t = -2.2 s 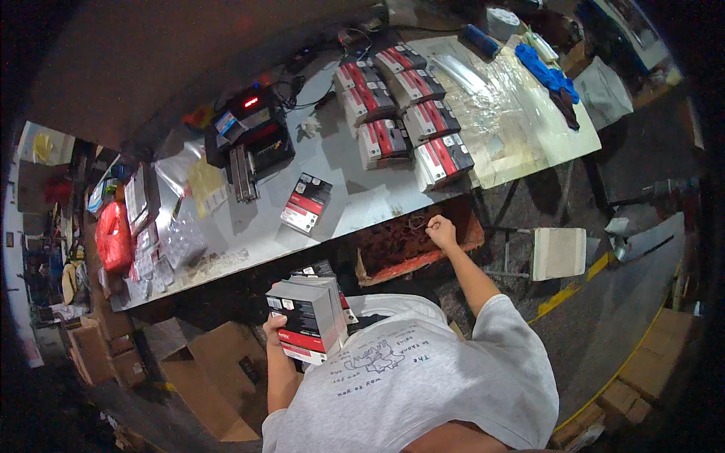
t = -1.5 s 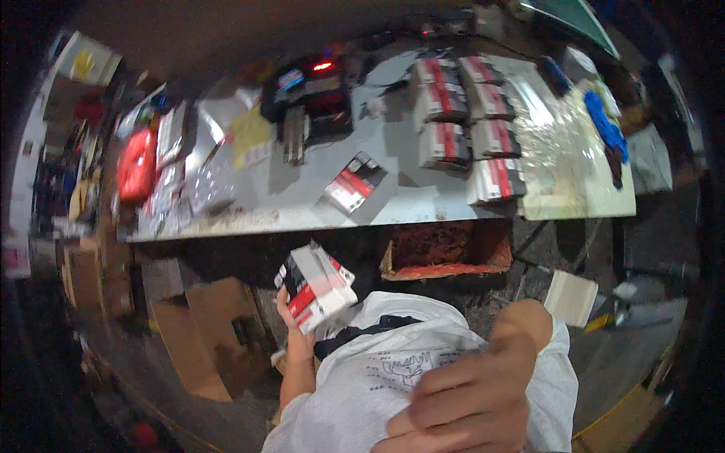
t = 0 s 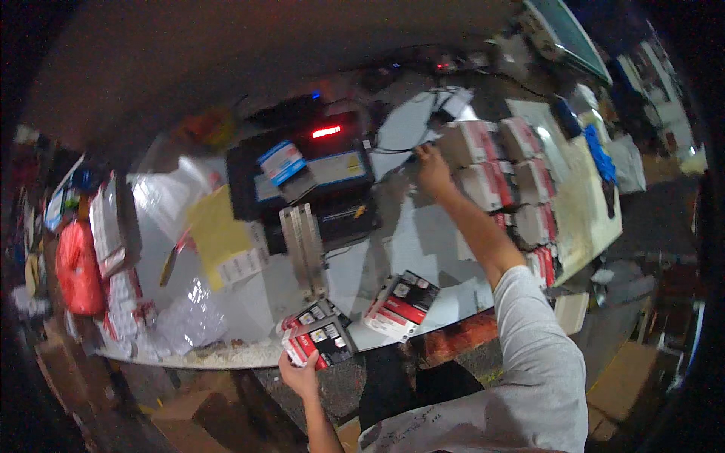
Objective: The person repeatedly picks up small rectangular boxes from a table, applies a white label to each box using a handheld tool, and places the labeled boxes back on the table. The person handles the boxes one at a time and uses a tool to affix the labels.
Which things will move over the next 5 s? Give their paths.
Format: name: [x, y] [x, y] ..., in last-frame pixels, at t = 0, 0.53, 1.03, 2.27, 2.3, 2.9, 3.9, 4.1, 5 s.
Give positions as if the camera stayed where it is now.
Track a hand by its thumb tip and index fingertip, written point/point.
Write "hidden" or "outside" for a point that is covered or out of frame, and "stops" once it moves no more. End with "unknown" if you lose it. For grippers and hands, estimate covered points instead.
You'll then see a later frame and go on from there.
black-handled screwdriver: [417, 155] [429, 157] [339, 336] [478, 285] [477, 284] [519, 325] [517, 315] [513, 315] [509, 318]
stack of red, black and white cards: [318, 344] [321, 343] [321, 340] [456, 300] [455, 300] [485, 305] stops
stack of red, black and white cards: [314, 317] [311, 317] [306, 332] stops
left hand: [314, 352]/[288, 349] [319, 350]/[295, 349] [307, 343]/[294, 343] [464, 303]/[452, 302] [464, 302]/[451, 302] [479, 298]/[472, 307] stops
right hand: [419, 168]/[417, 148] [441, 179]/[441, 164] [343, 341]/[347, 325] [471, 294]/[468, 278] [470, 293]/[467, 278] [525, 329]/[525, 319] [519, 319]/[518, 310] [517, 320]/[516, 312] [512, 322]/[512, 315]

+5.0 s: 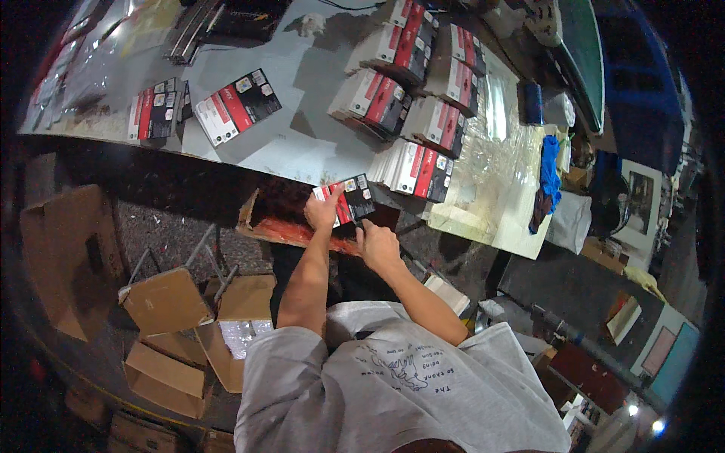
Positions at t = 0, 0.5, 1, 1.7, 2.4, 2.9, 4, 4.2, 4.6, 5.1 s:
black-handled screwdriver: [358, 224] [361, 226] [361, 227] [353, 222] [354, 223] [359, 227] [385, 221] [403, 203] [396, 226] [408, 343]
stack of red, black and white cards: [344, 200] [347, 202] [347, 206] [331, 206] [332, 204] [331, 204] [328, 204] [333, 219] [359, 256] [381, 370]
left hand: [343, 186]/[327, 194] [344, 188]/[330, 196] [344, 191]/[327, 198] [328, 193]/[318, 199] [328, 189]/[317, 198] [328, 190]/[317, 197] [325, 189]/[316, 194] [334, 208]/[321, 207] [363, 246]/[342, 248] [368, 359]/[365, 349]
right hand: [358, 229]/[365, 225] [362, 232]/[368, 230] [363, 235]/[371, 233] [355, 230]/[362, 228] [356, 229]/[363, 230] [364, 235]/[371, 234] [384, 238]/[393, 229] [391, 210]/[398, 206] [413, 224]/[389, 239] [422, 343]/[396, 333]

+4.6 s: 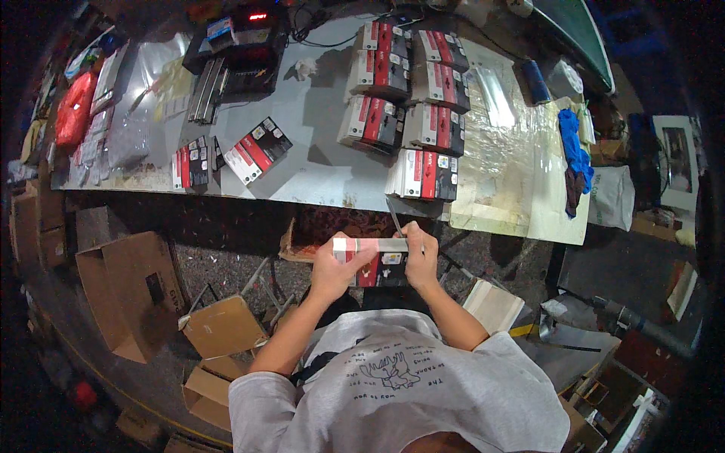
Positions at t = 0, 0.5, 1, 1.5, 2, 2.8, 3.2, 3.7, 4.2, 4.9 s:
black-handled screwdriver: [400, 226] [410, 331] [413, 251] [472, 194] [381, 198] [298, 135] [358, 177] [366, 187] [412, 242] [362, 232]
stack of red, black and white cards: [370, 258] [387, 360] [381, 296] [370, 124] [379, 115] stops
stack of red, black and white cards: [258, 149] [258, 149] [258, 149] [258, 149] [258, 149] [258, 156] [309, 181] [328, 189] [312, 212] [350, 216]
left hand: [370, 248]/[354, 254] [367, 344]/[376, 341] [357, 267]/[363, 256] [379, 123]/[348, 110] [309, 122]/[275, 123] [249, 168]/[240, 168] [313, 190]/[288, 175] [336, 194]/[319, 191] [306, 204]/[303, 208] [343, 205]/[340, 212]
right hand: [412, 221]/[398, 240] [419, 328]/[402, 323] [420, 252]/[403, 260] [460, 202]/[458, 198] [366, 192]/[366, 182] [279, 146]/[289, 136] [337, 177]/[341, 156] [353, 198]/[354, 173] [399, 247]/[410, 243] [366, 238]/[371, 229]

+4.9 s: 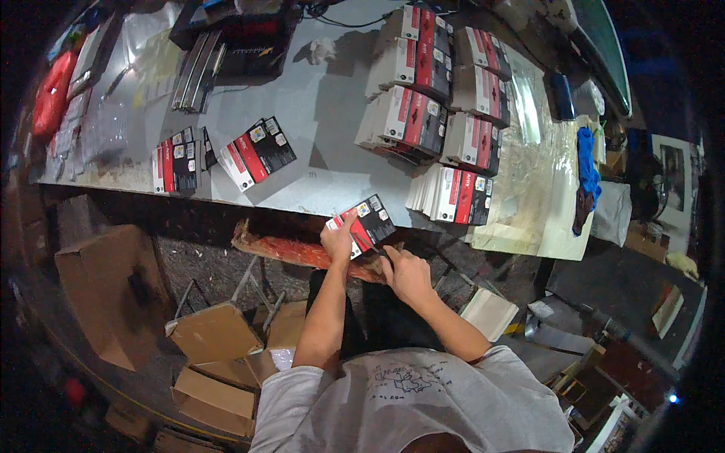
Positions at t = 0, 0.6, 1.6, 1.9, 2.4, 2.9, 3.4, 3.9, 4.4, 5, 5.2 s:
black-handled screwdriver: [379, 250] [379, 249] [377, 250] [373, 246] [371, 238] [394, 259] [387, 248] [380, 238] [383, 238] [386, 237] [377, 232]
right hand: [385, 259]/[389, 247] [382, 256]/[390, 254] [377, 258]/[385, 256] [370, 257]/[379, 256] [367, 253]/[376, 252] [397, 269]/[404, 256] [392, 259]/[397, 250] [383, 243]/[391, 244] [381, 247]/[390, 246] [389, 243]/[396, 242] [377, 243]/[385, 243]

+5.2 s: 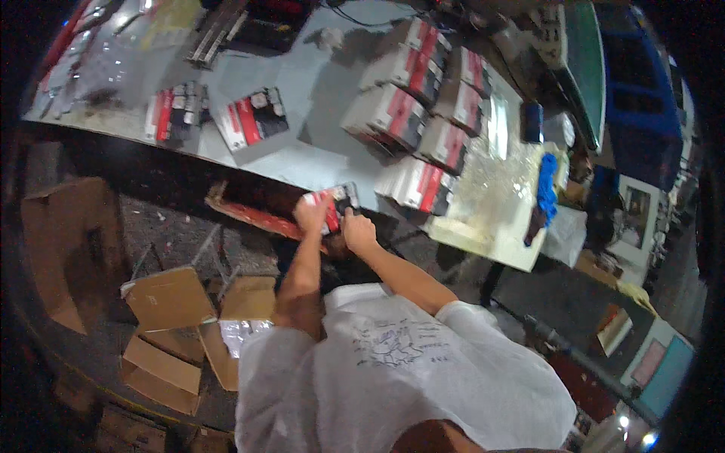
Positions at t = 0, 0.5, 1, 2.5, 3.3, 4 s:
black-handled screwdriver: [344, 212] [404, 199] [417, 277] [446, 199] [301, 104] [356, 172]
stack of red, black and white cards: [333, 208] [333, 211] [378, 305] [407, 116] stops
stack of red, black and white cards: [255, 118] [255, 118] [255, 118] [255, 118] [256, 121] [317, 170]
left hand: [329, 194]/[315, 202] [331, 198]/[321, 202] [358, 299]/[340, 290] [394, 110]/[357, 90] [246, 127]/[229, 127] [316, 176]/[303, 167]
right hand: [344, 221]/[350, 223] [397, 208]/[403, 204] [440, 269]/[397, 285] [430, 190]/[433, 181] [279, 113]/[294, 104] [338, 171]/[339, 157]

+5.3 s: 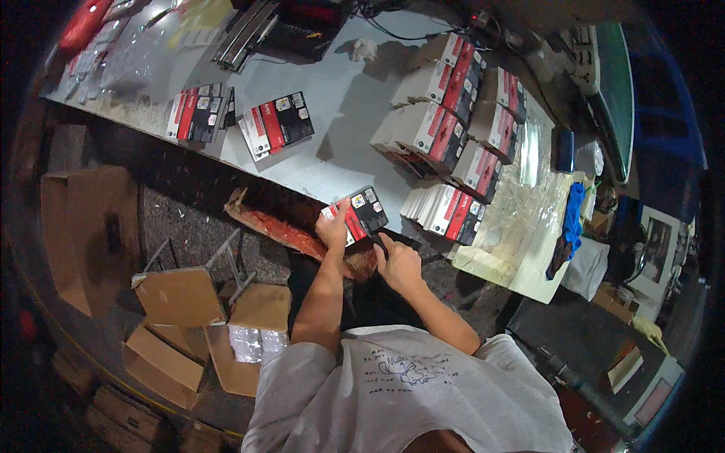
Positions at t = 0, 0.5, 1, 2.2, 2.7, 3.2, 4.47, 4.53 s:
black-handled screwdriver: [375, 238] [367, 245] [367, 245] [372, 250] [382, 246] [373, 242] [357, 234] [362, 239]
stack of red, black and white cards: [355, 216] [357, 217] [357, 216] [355, 219] [348, 221] [346, 224] [340, 221] [341, 221]
left hand: [346, 199]/[338, 208] [350, 203]/[339, 214] [349, 201]/[338, 213] [348, 205]/[342, 216] [339, 204]/[332, 215] [338, 208]/[333, 216] [329, 205]/[323, 214] [329, 205]/[323, 213]
right hand: [379, 247]/[384, 235] [367, 257]/[378, 249] [366, 255]/[375, 242] [372, 260]/[378, 252] [385, 260]/[391, 248] [376, 251]/[383, 243] [358, 245]/[366, 244] [364, 249]/[371, 248]

